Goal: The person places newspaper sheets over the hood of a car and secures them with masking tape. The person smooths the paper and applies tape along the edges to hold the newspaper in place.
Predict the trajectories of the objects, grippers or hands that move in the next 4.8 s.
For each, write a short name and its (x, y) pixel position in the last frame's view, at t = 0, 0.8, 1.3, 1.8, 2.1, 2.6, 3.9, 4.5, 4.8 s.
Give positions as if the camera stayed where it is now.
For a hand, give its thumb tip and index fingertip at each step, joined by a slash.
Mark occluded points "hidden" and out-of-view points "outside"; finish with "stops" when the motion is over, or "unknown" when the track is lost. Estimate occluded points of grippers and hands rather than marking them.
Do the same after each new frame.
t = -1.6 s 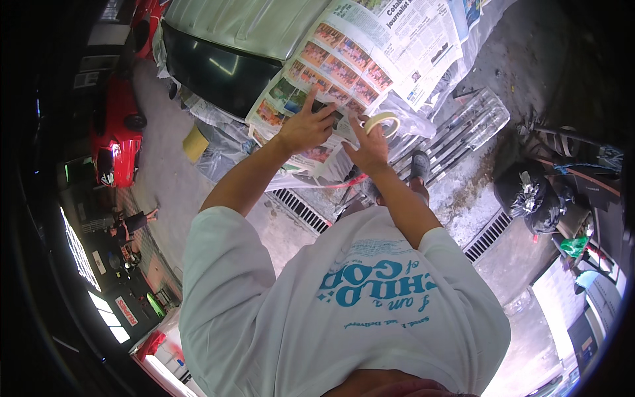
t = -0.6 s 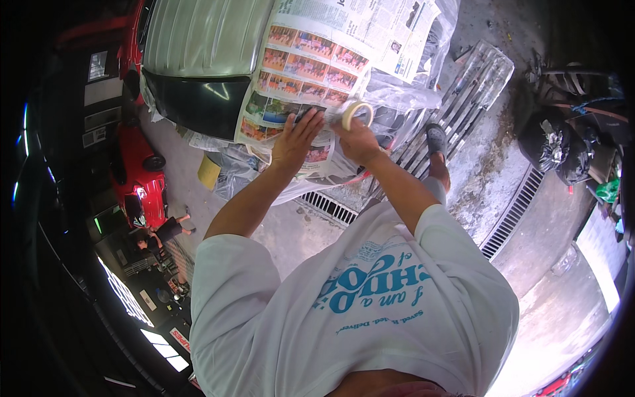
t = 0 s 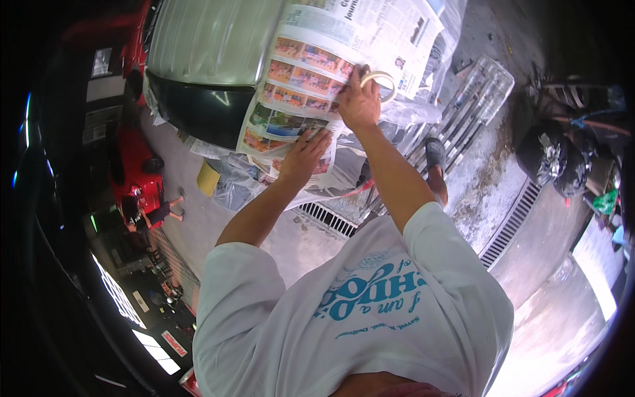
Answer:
roll of masking tape: (378, 86) (375, 111) (384, 83) (386, 84) (388, 83) (382, 140) (364, 170) (362, 177) (356, 167)
left hand: (317, 158)/(329, 138) (329, 157)/(332, 136) (327, 163)/(332, 138) (328, 165)/(332, 141) (327, 164)/(333, 140) (327, 161)/(334, 144) (339, 148)/(340, 141) (348, 155)/(342, 142) (342, 153)/(338, 142)
right hand: (347, 91)/(359, 66) (341, 120)/(351, 93) (354, 91)/(365, 62) (355, 92)/(370, 63) (358, 91)/(370, 62) (383, 145)/(400, 117) (353, 161)/(350, 161) (350, 158)/(348, 163) (341, 158)/(346, 161)

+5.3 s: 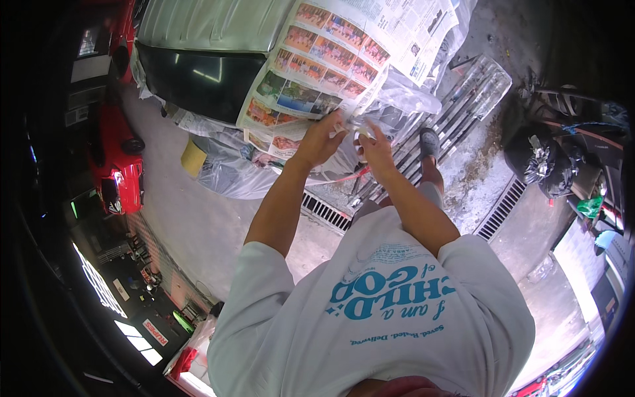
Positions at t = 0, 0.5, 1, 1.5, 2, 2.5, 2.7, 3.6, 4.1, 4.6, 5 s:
roll of masking tape: (364, 137) (354, 149) (376, 155) (370, 157) (356, 150) (361, 151) (365, 153) (355, 145) (349, 141) (355, 140) (378, 146)
left hand: (345, 133)/(343, 112) (340, 134)/(341, 110) (335, 133)/(346, 114) (330, 133)/(337, 119) (338, 127)/(347, 106) (338, 126)/(346, 108) (334, 125)/(343, 114) (322, 138)/(332, 122) (322, 138)/(337, 123) (321, 138)/(336, 119) (325, 137)/(335, 117)
right hand: (358, 137)/(357, 130) (347, 130)/(343, 129) (375, 139)/(375, 141) (375, 136)/(375, 140) (360, 130)/(357, 131) (354, 132)/(354, 132) (367, 132)/(367, 136) (347, 124)/(353, 132) (341, 121)/(348, 129) (339, 122)/(343, 128) (349, 142)/(356, 127)

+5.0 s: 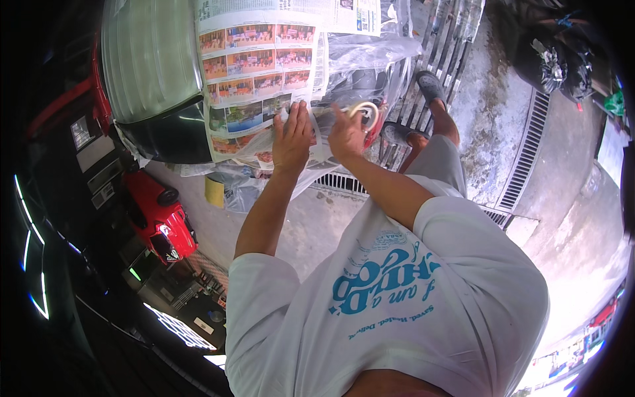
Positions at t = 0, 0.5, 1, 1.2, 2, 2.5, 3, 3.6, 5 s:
roll of masking tape: (363, 116) (343, 115) (434, 105) (452, 91) (374, 97) (386, 62) outside (285, 6) (299, 6)
left hand: (305, 132)/(305, 109) (305, 134)/(306, 109) (309, 131)/(310, 106) (321, 142)/(320, 118) (372, 110)/(368, 98) (249, 63)/(256, 68) (202, 21)/(204, 23) (208, 24)/(207, 25) (202, 43)/(186, 31)
right hand: (333, 124)/(334, 107) (316, 137)/(316, 108) (413, 105)/(422, 83) (443, 96)/(468, 69) (388, 108)/(370, 50) (363, 61)/(358, 58) outside/(258, 7) (238, 6)/(250, 14) (251, 5)/(271, 15)

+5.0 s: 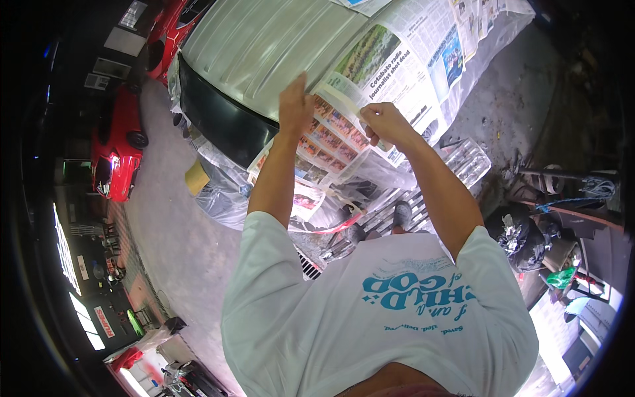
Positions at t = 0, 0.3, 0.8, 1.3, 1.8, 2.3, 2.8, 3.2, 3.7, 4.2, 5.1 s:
roll of masking tape: (380, 136) (387, 133) (398, 157) (388, 158) (381, 151) (378, 151) (381, 148) (383, 151) (381, 145) (372, 156) (416, 205)
left hand: (310, 94)/(307, 73) (329, 96)/(327, 81) (339, 98)/(323, 81) (339, 105)/(318, 82) (340, 108)/(318, 81) (353, 152)/(366, 132) (354, 154)/(368, 134) (350, 156)/(366, 135) (347, 158)/(363, 135) (353, 157)/(367, 134) (359, 236)/(368, 221)
right hand: (361, 112)/(364, 127) (371, 111)/(373, 126) (387, 143)/(383, 140) (378, 142)/(377, 141) (374, 138)/(373, 139) (372, 137)/(371, 139) (371, 141)/(372, 140) (367, 147)/(367, 141) (365, 138)/(372, 135) (363, 146)/(366, 143) (410, 206)/(411, 199)

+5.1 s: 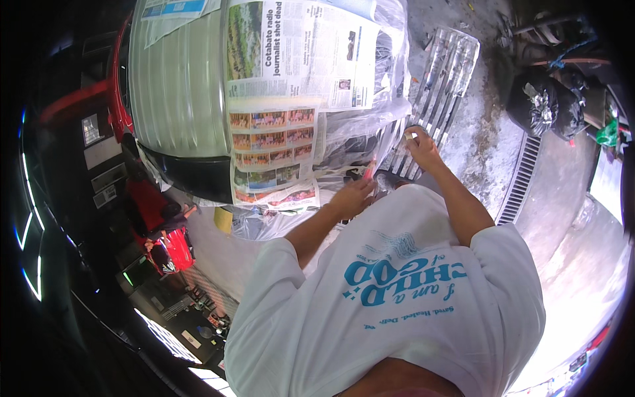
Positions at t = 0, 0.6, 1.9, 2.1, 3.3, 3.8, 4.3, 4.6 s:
roll of masking tape: (415, 137) (367, 193) (353, 196) (353, 210) (374, 160) (446, 103) (439, 105) (408, 61)
left hand: (371, 200)/(374, 180) (361, 194)/(360, 182) (316, 200)/(319, 199) (323, 203)/(317, 198) (340, 173)/(331, 166) (347, 39)/(351, 19) (341, 31)/(344, 25) (342, 29)/(342, 24)
right hand: (408, 141)/(407, 132) (369, 200)/(361, 185) (340, 200)/(346, 194) (336, 211)/(340, 212) (359, 166)/(355, 156) (434, 96)/(431, 97) (425, 102)/(425, 104) (395, 63)/(406, 50)

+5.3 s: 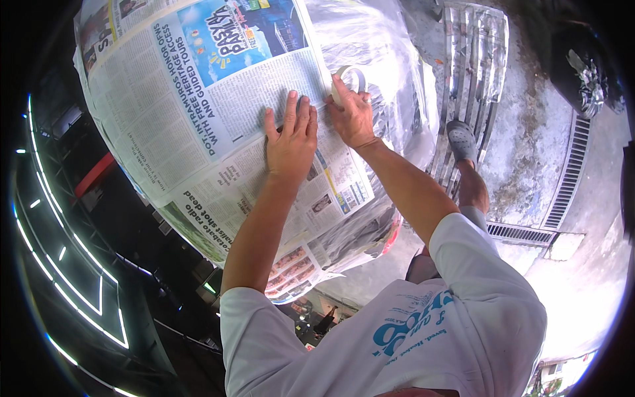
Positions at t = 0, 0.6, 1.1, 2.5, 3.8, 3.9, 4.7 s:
roll of masking tape: (348, 85) (378, 95) (375, 95) (408, 102) (365, 293) stops
left hand: (309, 128)/(311, 109) (323, 130)/(324, 105) (325, 126)/(325, 104) (344, 131)/(332, 95) (359, 292)/(365, 277) (357, 296)/(363, 281) (350, 297)/(354, 293)
right hand: (330, 103)/(333, 75) (354, 101)/(362, 90) (341, 96)/(347, 98) (387, 123)/(377, 92) (374, 301)/(365, 274) (369, 305)/(356, 280) (364, 302)/(362, 287)

